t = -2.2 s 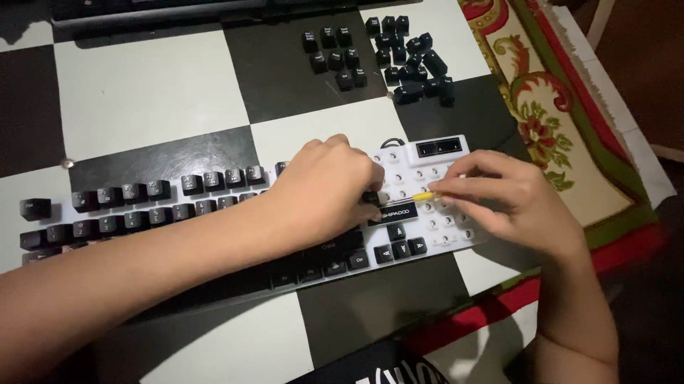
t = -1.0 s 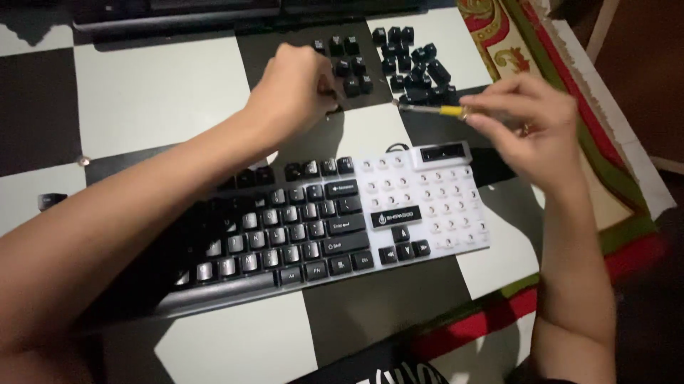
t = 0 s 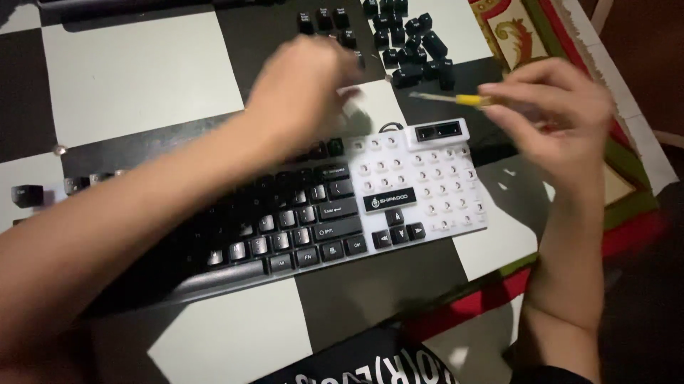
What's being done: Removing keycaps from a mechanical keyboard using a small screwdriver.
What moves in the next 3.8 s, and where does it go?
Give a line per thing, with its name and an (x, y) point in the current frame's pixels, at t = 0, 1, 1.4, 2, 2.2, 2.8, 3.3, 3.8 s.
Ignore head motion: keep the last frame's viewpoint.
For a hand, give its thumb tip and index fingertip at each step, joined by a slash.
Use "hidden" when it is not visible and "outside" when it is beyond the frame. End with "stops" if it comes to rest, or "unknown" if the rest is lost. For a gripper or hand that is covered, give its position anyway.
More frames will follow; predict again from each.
small yellow-handled screwdriver: (470, 100) (426, 210) (426, 210) (425, 211) (426, 210) (471, 108) (469, 116) (483, 167)
left hand: (352, 104)/(352, 82) (389, 220)/(382, 208) (384, 221)/(382, 207) (385, 219)/(383, 206) (390, 216)/(387, 205) (344, 89)/(342, 83) (347, 85)/(340, 72) (352, 98)/(352, 93)
right hand: (488, 109)/(490, 90) (449, 212)/(434, 196) (453, 216)/(434, 199) (451, 218)/(432, 202) (455, 217)/(433, 200) (486, 120)/(488, 103) (487, 126)/(489, 112) (506, 169)/(506, 154)

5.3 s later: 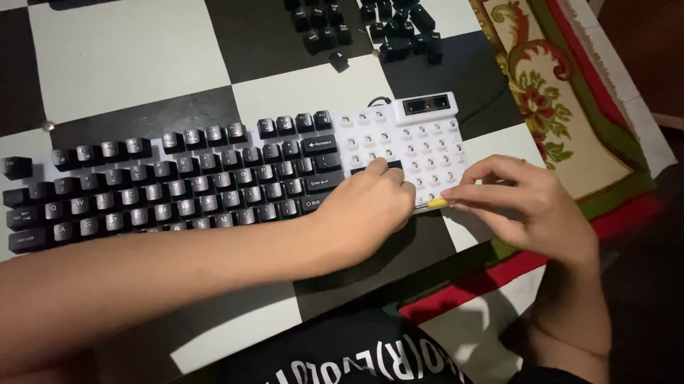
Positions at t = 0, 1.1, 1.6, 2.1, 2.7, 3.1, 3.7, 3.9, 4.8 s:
small yellow-handled screwdriver: (439, 203) (473, 164) (467, 178) (436, 219) (416, 207) (419, 206) (416, 215) (415, 211) (446, 203)
black down-arrow keycap: (390, 218) (390, 218) (390, 218) hidden hidden hidden hidden hidden (380, 208)
left hand: (390, 209)/(390, 198) (363, 89)/(366, 67) (366, 85)/(360, 63) (388, 240)/(387, 217) (377, 215)/(380, 201) (373, 219)/(382, 201) (379, 218)/(385, 202) (377, 219)/(383, 202) (369, 217)/(370, 198)
right hand: (466, 210)/(450, 190) (487, 171)/(492, 155) (486, 183)/(489, 166) (457, 226)/(448, 207) (437, 211)/(428, 195) (445, 211)/(431, 197) (427, 220)/(421, 207) (433, 216)/(421, 202) (464, 211)/(458, 195)

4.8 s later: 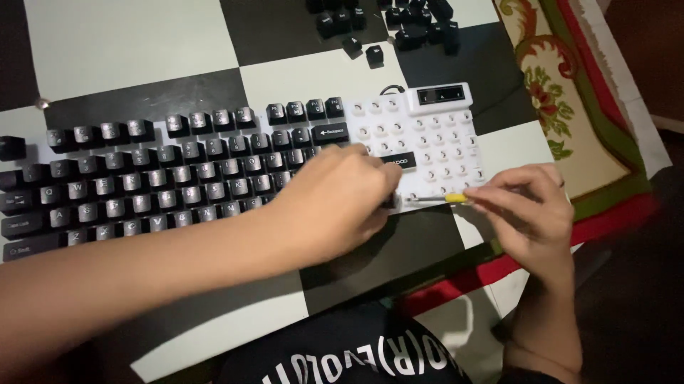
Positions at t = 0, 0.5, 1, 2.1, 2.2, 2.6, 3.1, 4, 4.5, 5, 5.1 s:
small yellow-handled screwdriver: (456, 197) (440, 197) (426, 189) (439, 177) (471, 142) (473, 36) (480, 57) outside (415, 14) (398, 37) (398, 38)
black down-arrow keycap: (389, 199) hidden hidden hidden (369, 99) (355, 59) (365, 68) (372, 41) (359, 59) (365, 57) (365, 57)
black left-arrow keycap: hidden hidden hidden (389, 180) hidden hidden hidden hidden (348, 61) (346, 54) (346, 52)
left hand: (379, 208)/(381, 189) (383, 217)/(381, 210) (383, 207)/(388, 192) (382, 182)/(391, 160) (366, 125)/(376, 97) (356, 72)/(361, 48) (347, 71)/(356, 36) (374, 76)/outside (361, 85)/(354, 27) (352, 75)/(349, 25) (353, 71)/(350, 20)
right hand: (474, 206)/(471, 190) (467, 207)/(454, 185) (462, 201)/(442, 177) (472, 186)/(455, 168) (492, 151)/(479, 132) (498, 49)/(494, 30) (500, 67)/(502, 45) (379, 60)/(422, 13) (380, 68)/(410, 30) (375, 75)/(400, 41) (375, 75)/(400, 41)

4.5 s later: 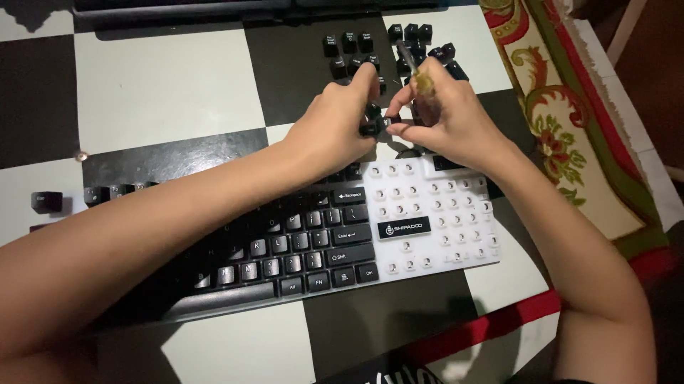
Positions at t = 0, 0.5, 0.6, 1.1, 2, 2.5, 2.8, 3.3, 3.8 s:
small yellow-handled screwdriver: (422, 81) (408, 100) (408, 102) (423, 96) (427, 159) (391, 173) (391, 174) (426, 154) (464, 100)
black left-arrow keycap: (364, 130) (363, 124) (364, 124) (361, 124) (353, 131) (348, 135) stops
left hand: (374, 142)/(367, 93) (366, 133)/(362, 91) (367, 130)/(363, 87) (357, 133)/(349, 94) (359, 176)/(358, 159) (355, 181)/(351, 162) (356, 180)/(350, 165) (324, 185)/(315, 152) (163, 180)/(146, 175)
right hand: (391, 127)/(418, 95) (387, 133)/(410, 104) (388, 133)/(410, 104) (394, 132)/(421, 101) (446, 168)/(438, 152) (409, 183)/(400, 166) (407, 185)/(401, 169) (442, 168)/(432, 152) (471, 128)/(473, 94)

